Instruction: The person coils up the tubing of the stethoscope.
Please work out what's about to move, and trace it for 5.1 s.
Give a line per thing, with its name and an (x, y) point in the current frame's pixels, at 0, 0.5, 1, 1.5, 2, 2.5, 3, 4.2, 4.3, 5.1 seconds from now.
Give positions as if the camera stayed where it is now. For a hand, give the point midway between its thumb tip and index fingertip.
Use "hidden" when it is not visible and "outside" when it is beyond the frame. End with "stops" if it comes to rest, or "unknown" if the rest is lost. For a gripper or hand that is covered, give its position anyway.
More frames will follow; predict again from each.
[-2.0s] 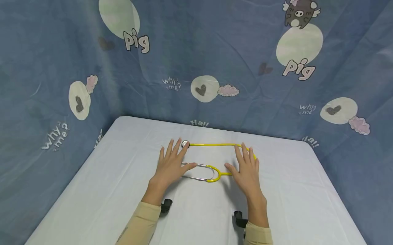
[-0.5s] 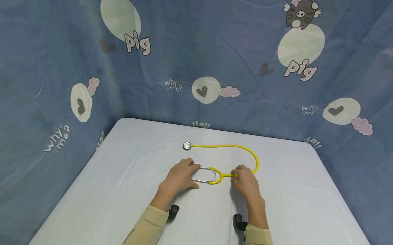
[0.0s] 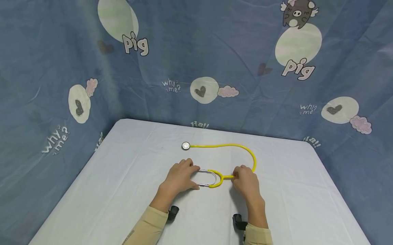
yellow stethoscope: (222, 178) (222, 176) (222, 173) (223, 167) (223, 165) (222, 164) (217, 163) (212, 165) (211, 165) (209, 167)
left hand: (193, 178) (193, 177) (194, 176) (196, 171) stops
right hand: (228, 177) (228, 175) (227, 173) (227, 170) (226, 169) (221, 171) (213, 177) (201, 181) stops

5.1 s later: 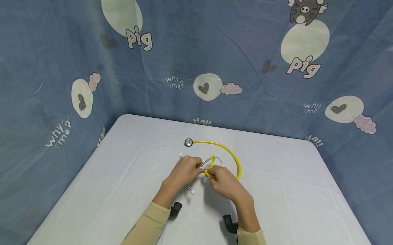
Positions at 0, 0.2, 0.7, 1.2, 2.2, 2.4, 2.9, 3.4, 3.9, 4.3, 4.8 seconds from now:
yellow stethoscope: (212, 165) (213, 165) (212, 171) (216, 172) (220, 178) (221, 179) (224, 180) (226, 177) (224, 168) (220, 161) (216, 157)
left hand: (197, 170) (197, 171) (200, 173) (204, 180) (208, 185) (210, 186) (214, 187) (215, 182) (211, 171) (206, 165) (202, 162)
right hand: (205, 179) (203, 177) (204, 171) (208, 169) (216, 164) (217, 165) (222, 166) (222, 167) (218, 168) (214, 170) (212, 170)

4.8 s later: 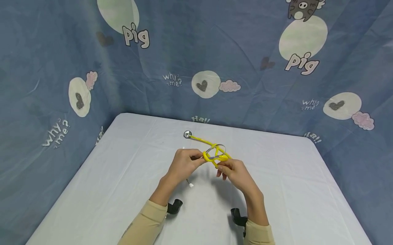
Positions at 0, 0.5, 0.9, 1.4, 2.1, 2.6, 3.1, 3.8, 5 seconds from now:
yellow stethoscope: (214, 155) (212, 154) (209, 155) (211, 158) (218, 170) (220, 172) (221, 174) (227, 180) (222, 171)
left hand: (201, 160) (199, 159) (196, 159) (198, 163) (206, 173) (207, 176) (211, 179) (215, 184) (211, 174)
right hand: (211, 168) (209, 171) (210, 175) (214, 173) (214, 166) (215, 163) (216, 162) (221, 166) (218, 163)

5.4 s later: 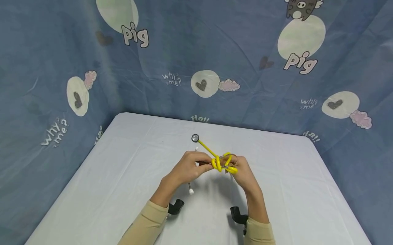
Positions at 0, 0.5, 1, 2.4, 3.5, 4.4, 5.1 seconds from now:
yellow stethoscope: (220, 164) (218, 158) (216, 157) (212, 152) (205, 150) (213, 158) (226, 172)
left hand: (209, 166) (207, 161) (205, 160) (200, 156) (194, 153) (198, 161) (210, 175)
right hand: (213, 163) (212, 163) (212, 164) (209, 162) (211, 167) (224, 164) (228, 158)

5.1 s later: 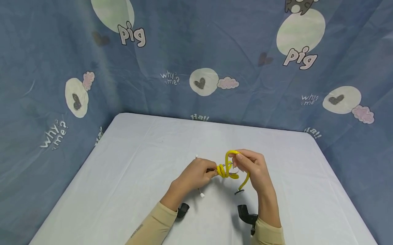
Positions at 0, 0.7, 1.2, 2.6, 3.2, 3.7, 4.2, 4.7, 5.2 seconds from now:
yellow stethoscope: (226, 171) (231, 180) (234, 184) (228, 171) (220, 155) (213, 148) (208, 145) stops
left hand: (210, 174) (215, 181) (219, 185) (214, 171) (208, 158) (201, 152) (196, 149) stops
right hand: (227, 156) (231, 148) (234, 148) (225, 151) (223, 154) (218, 156) (215, 158) (214, 161) (216, 165)

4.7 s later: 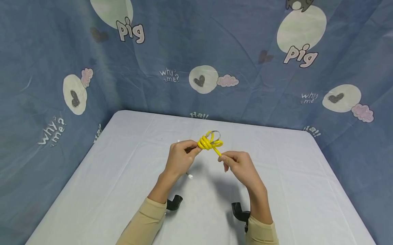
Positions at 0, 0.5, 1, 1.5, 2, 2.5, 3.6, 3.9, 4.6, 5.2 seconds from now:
yellow stethoscope: (207, 144) (205, 143) (201, 145) (212, 158) (221, 165) (232, 176) (227, 168) (220, 158) (209, 145) (206, 144)
left hand: (196, 147) (193, 148) (189, 150) (199, 162) (206, 169) (216, 179) (214, 170) (207, 161) (197, 149) (195, 148)
right hand: (213, 159) (215, 163) (218, 167) (224, 160) (223, 151) (233, 148) (224, 151) (220, 156) (211, 157) (207, 158)

